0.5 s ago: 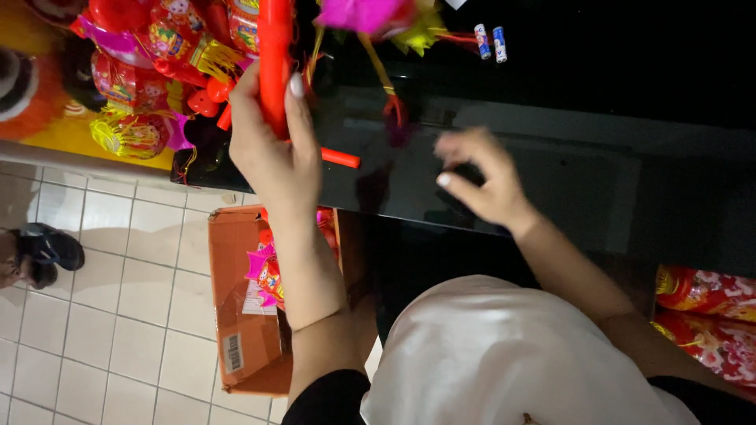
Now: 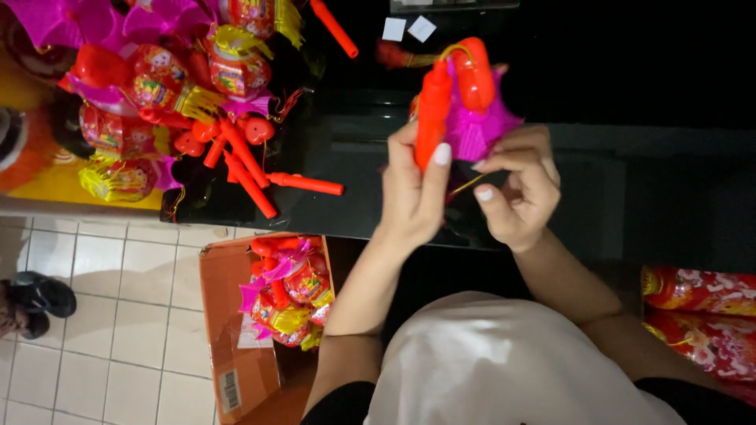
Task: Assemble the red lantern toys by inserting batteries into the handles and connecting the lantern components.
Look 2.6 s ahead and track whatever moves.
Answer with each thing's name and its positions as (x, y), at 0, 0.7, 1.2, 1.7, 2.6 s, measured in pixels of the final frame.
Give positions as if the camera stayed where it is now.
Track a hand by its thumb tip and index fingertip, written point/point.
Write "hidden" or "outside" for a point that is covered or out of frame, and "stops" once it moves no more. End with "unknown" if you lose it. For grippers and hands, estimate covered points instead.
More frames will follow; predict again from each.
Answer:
red lantern toy with pink roof and red handle: (467, 116) (462, 138) (446, 149) (426, 138) (431, 143)
left hand: (438, 151)/(429, 122) (387, 191)/(387, 169) (399, 156)/(436, 118) (406, 157)/(414, 123) (414, 159)/(421, 124)
right hand: (475, 194)/(479, 166) (501, 135)/(504, 119) (540, 66)/(501, 71) (490, 124)/(475, 124) (488, 119)/(474, 120)

